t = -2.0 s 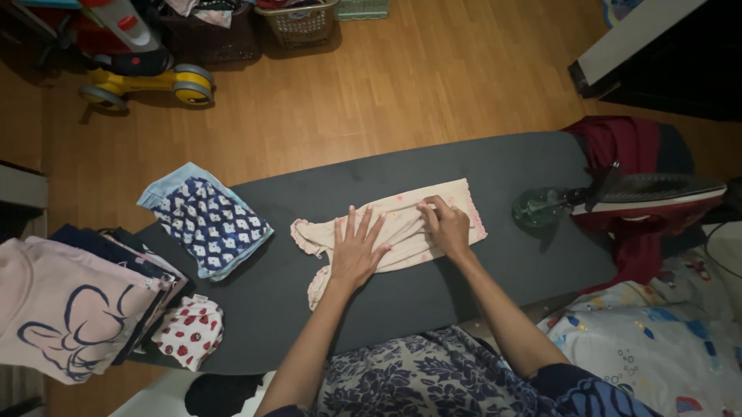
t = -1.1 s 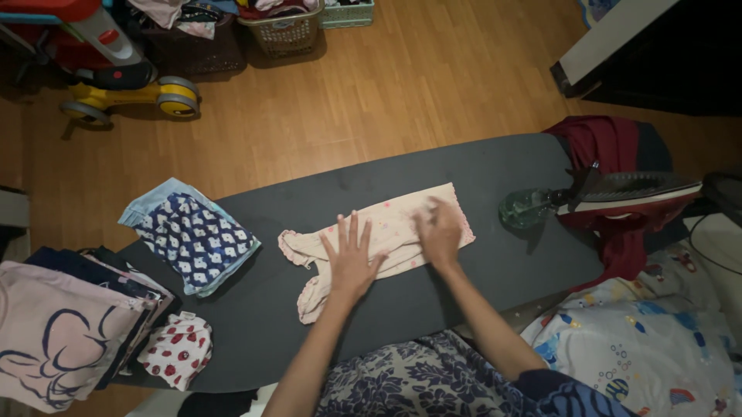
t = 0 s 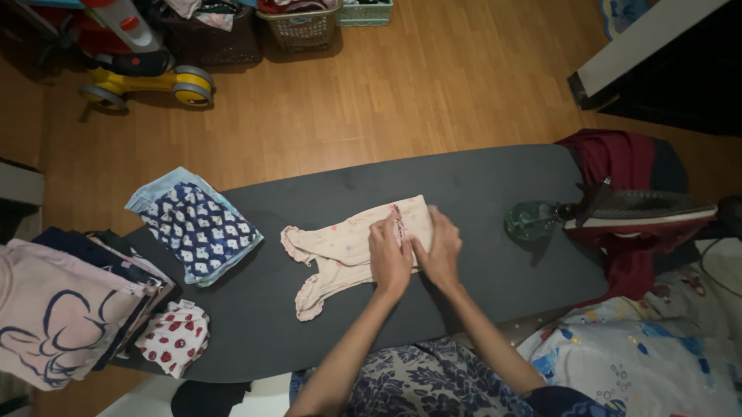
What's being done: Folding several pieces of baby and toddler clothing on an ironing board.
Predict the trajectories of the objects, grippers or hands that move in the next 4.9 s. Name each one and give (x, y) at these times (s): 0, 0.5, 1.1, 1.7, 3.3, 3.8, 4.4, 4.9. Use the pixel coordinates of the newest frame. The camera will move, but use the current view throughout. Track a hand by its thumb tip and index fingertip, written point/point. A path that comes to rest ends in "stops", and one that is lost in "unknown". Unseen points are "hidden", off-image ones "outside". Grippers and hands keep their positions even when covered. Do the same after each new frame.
cream ruffled baby top: (359, 248) (336, 257) (313, 265) (308, 257) outside outside (4, 310) (4, 310)
black garment: (209, 397) (209, 397) (209, 397) (209, 397) (209, 397) (209, 397) (209, 397) (224, 388)
left hand: (407, 238)/(391, 212) (376, 236)/(361, 229) (287, 279)/(273, 276) (266, 289)/(267, 282) outside unknown
right hand: (413, 239)/(427, 213) (369, 268)/(373, 237) (300, 328)/(289, 270) (321, 272)/(314, 258) outside outside outside (250, 397)/(243, 397)

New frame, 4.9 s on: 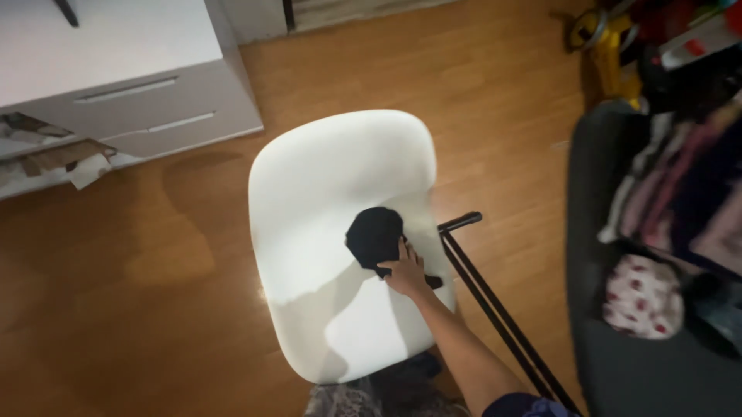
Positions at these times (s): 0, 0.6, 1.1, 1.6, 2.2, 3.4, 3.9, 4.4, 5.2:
black garment: (378, 240) (399, 290) (635, 390) outside outside outside outside outside outside
left hand: (228, 297)/(223, 284) (372, 279)/(354, 262) (621, 355)/(599, 343) outside (624, 384)/(631, 348) outside outside outside outside
right hand: (386, 277)/(380, 266) (446, 290)/(433, 257) outside outside outside outside outside unknown

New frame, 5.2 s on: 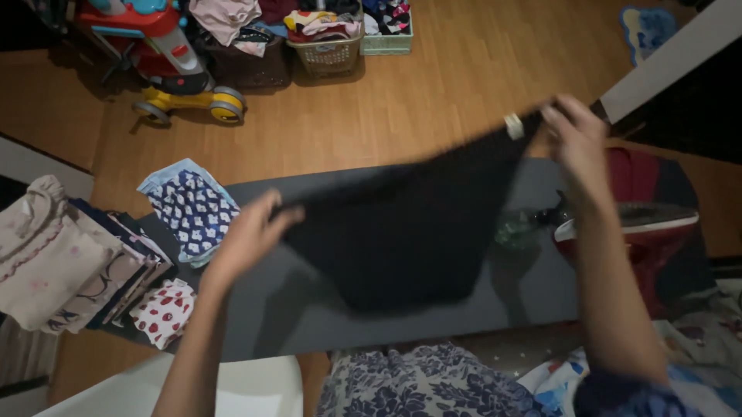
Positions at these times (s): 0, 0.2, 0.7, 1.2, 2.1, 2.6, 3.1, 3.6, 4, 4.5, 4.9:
black garment: (412, 232) (391, 133) (370, 172) (366, 263) (363, 261) (360, 250) (360, 241) (362, 244) (363, 249) (365, 264) (381, 264)
left hand: (296, 213)/(285, 207) (263, 101)/(262, 94) (241, 255)/(235, 249) (293, 364)/(289, 362) (316, 246)/(305, 238) (304, 177)/(296, 182) (305, 170)/(300, 171) (304, 167)/(303, 167) (305, 174)/(301, 172) (297, 307)/(282, 300) (315, 304)/(305, 296)
right hand: (554, 108)/(547, 110) (571, 38)/(559, 35) (592, 195)/(580, 203) (494, 324)/(489, 330) (388, 207)/(396, 201) (374, 160)/(382, 162) (385, 157)/(392, 161) (339, 237)/(336, 204) (411, 225)/(418, 201) (462, 262)/(467, 249) (375, 161)/(392, 169)

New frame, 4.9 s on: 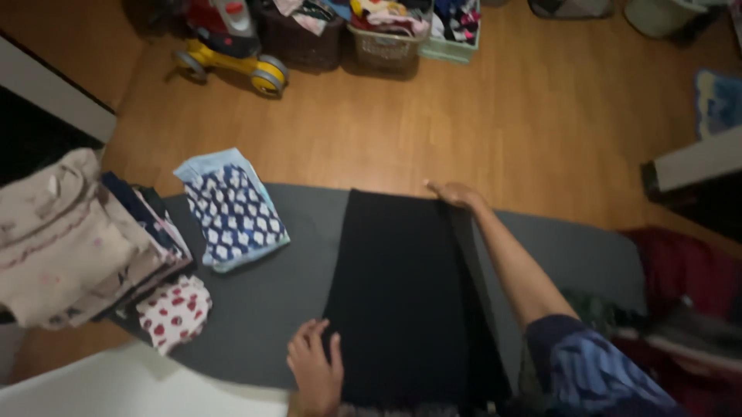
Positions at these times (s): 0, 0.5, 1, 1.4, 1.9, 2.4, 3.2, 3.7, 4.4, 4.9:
black garment: (406, 295) (409, 255) (409, 286) (408, 310) (401, 318) (399, 317) (390, 311) (392, 301) (404, 302) (408, 309)
left hand: (336, 334)/(326, 321) (430, 235)/(419, 201) (321, 270)/(368, 255) (386, 326)/(353, 305) (367, 366)/(355, 360) (345, 371)/(336, 365) (320, 395)/(315, 398) (323, 380)/(319, 377) (377, 349)/(368, 336) (373, 353)/(370, 341)
right hand: (427, 185)/(440, 195) (417, 160)/(413, 167) (433, 321)/(408, 292) (410, 344)/(406, 338) (371, 246)/(351, 246) (353, 219)/(348, 218) (350, 205)/(345, 204) (354, 207)/(345, 198) (446, 243)/(456, 248) (447, 232)/(454, 240)

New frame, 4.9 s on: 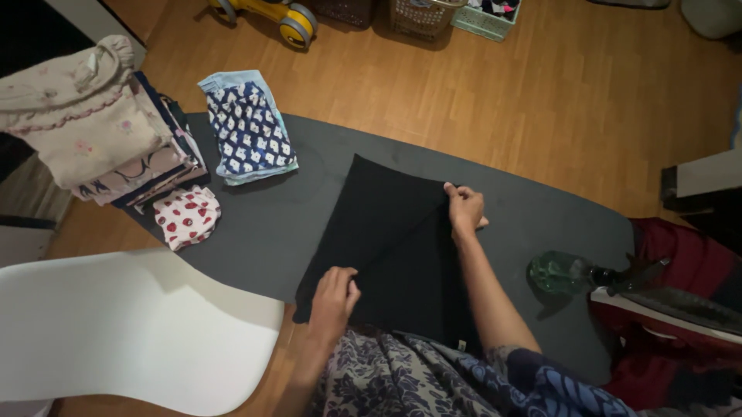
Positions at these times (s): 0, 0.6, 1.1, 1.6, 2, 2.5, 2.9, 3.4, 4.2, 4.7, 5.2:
black garment: (394, 253) (398, 252) (400, 254) (396, 256) (409, 226) (415, 211) (421, 207) (426, 208) (399, 211) (389, 206) (387, 215)
left hand: (353, 282)/(352, 271) (313, 297)/(278, 301) (314, 298)/(307, 317) (307, 302)/(308, 307) (321, 201)/(323, 207) (335, 156)/(339, 160) (387, 177)/(388, 141) (386, 174)/(384, 154) (317, 233)/(333, 222) (392, 234)/(394, 203) (336, 216)/(321, 193)
right hand: (445, 186)/(451, 196) (351, 240)/(355, 205) (472, 319)/(489, 308) (486, 346)/(483, 355) (534, 262)/(519, 261) (528, 211)/(516, 210) (462, 199)/(477, 174) (467, 203)/(475, 195) (478, 241)/(495, 243) (427, 234)/(437, 231) (431, 227)/(454, 228)

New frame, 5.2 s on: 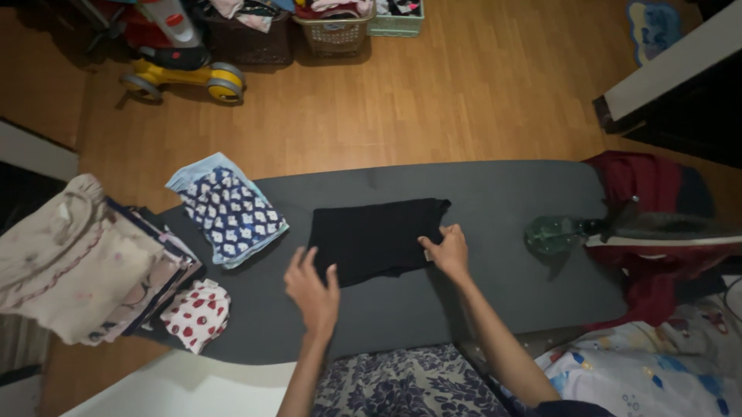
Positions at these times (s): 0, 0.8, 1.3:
black garment: (377, 240) (339, 244) (340, 241)
left hand: (334, 265)/(312, 248) (326, 255)/(311, 246) (323, 253)/(308, 251)
right hand: (421, 238)/(441, 231) (355, 248)/(360, 232) (351, 241)/(364, 227)

